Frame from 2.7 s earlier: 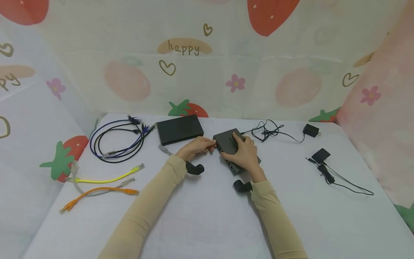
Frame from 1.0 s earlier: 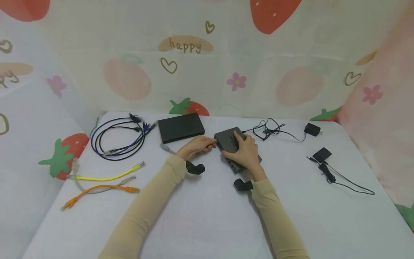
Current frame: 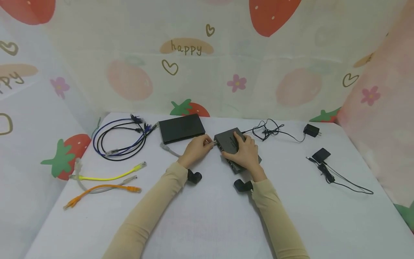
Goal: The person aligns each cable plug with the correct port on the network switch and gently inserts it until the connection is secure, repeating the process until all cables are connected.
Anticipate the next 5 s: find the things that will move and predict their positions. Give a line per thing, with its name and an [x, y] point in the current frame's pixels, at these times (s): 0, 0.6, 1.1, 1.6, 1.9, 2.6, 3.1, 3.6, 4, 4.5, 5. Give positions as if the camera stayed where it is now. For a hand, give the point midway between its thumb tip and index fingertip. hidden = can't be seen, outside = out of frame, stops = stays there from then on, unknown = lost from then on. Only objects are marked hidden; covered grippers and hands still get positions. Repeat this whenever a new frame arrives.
gray ethernet cable: [175, 154] [171, 149] [173, 150] [175, 149] [175, 151] [178, 158] [196, 164] stops
yellow ethernet cable: [109, 179] [109, 179] [109, 179] [109, 179] [109, 179] [109, 179] [109, 179] [109, 179] [98, 180] [97, 179] [96, 175]
left hand: [210, 142] [211, 144] [213, 143] [214, 143] [213, 143] [207, 145] [178, 147] [153, 155] [144, 164] [142, 156] [142, 143]

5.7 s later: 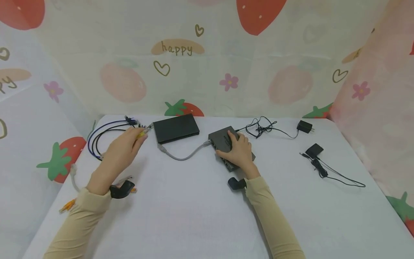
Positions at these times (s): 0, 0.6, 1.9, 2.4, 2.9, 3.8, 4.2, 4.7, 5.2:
yellow ethernet cable: [140, 135] [164, 140] [183, 168] [188, 168] [189, 166] [190, 168] [190, 169] stops
left hand: [149, 134] [172, 139] [206, 150] [209, 151] [209, 150] stops

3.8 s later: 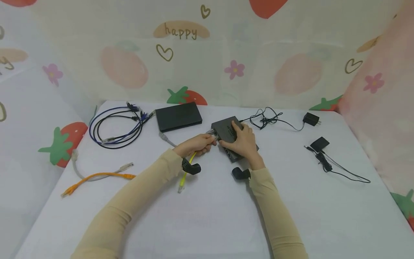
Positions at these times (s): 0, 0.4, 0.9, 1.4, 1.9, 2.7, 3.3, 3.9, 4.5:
yellow ethernet cable: [191, 159] [192, 159] [193, 159] [194, 157] [195, 159] [198, 147] [187, 151] [188, 156] [188, 156]
left hand: [212, 140] [213, 141] [214, 141] [214, 140] [214, 141] [202, 146] [184, 154] [164, 158] [142, 161]

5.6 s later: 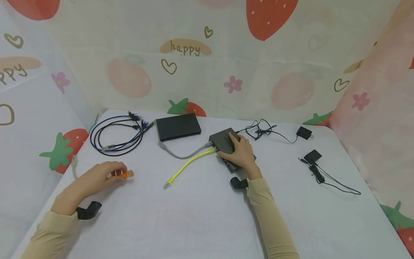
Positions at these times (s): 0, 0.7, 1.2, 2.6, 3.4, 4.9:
orange ethernet cable: [122, 176] [88, 159] [106, 161] [156, 173] [171, 173] [178, 170]
left hand: [128, 174] [133, 152] [151, 148] [193, 160] [206, 158] [213, 157]

